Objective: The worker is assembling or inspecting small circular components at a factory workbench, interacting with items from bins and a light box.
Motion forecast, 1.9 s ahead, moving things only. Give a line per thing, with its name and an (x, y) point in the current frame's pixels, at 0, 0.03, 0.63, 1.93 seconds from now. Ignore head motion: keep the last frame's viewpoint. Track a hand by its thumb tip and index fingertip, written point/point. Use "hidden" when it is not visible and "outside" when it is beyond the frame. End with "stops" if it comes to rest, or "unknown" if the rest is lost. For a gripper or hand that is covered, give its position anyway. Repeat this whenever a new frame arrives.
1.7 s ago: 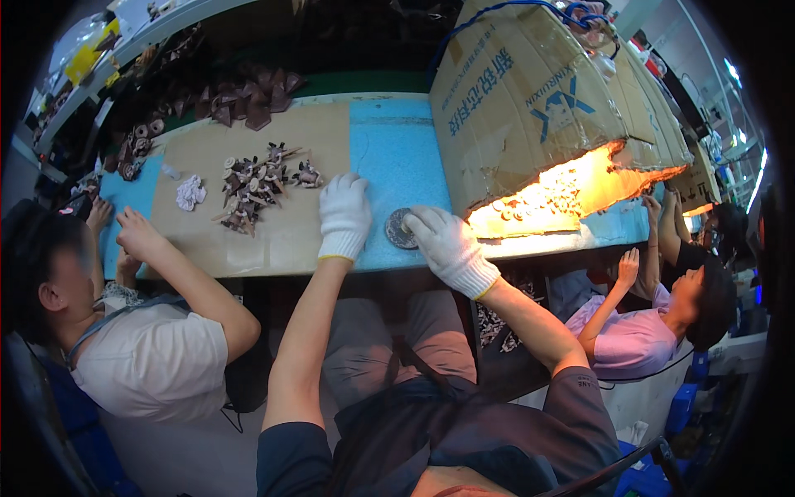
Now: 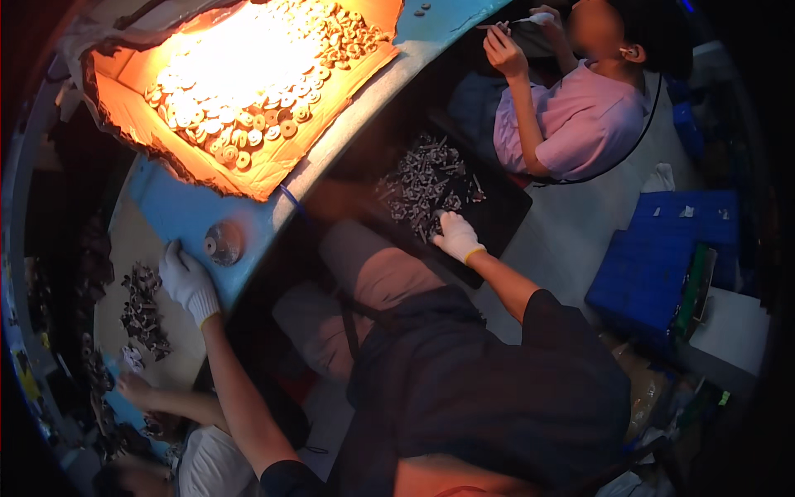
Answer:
left hand: (180, 252)/(175, 243) (180, 251)/(175, 243) (186, 251)/(181, 242) (194, 238)/(190, 233)
right hand: (436, 237)/(441, 218) (435, 235)/(441, 218) (430, 208)/(427, 209) (220, 238)/(214, 225)

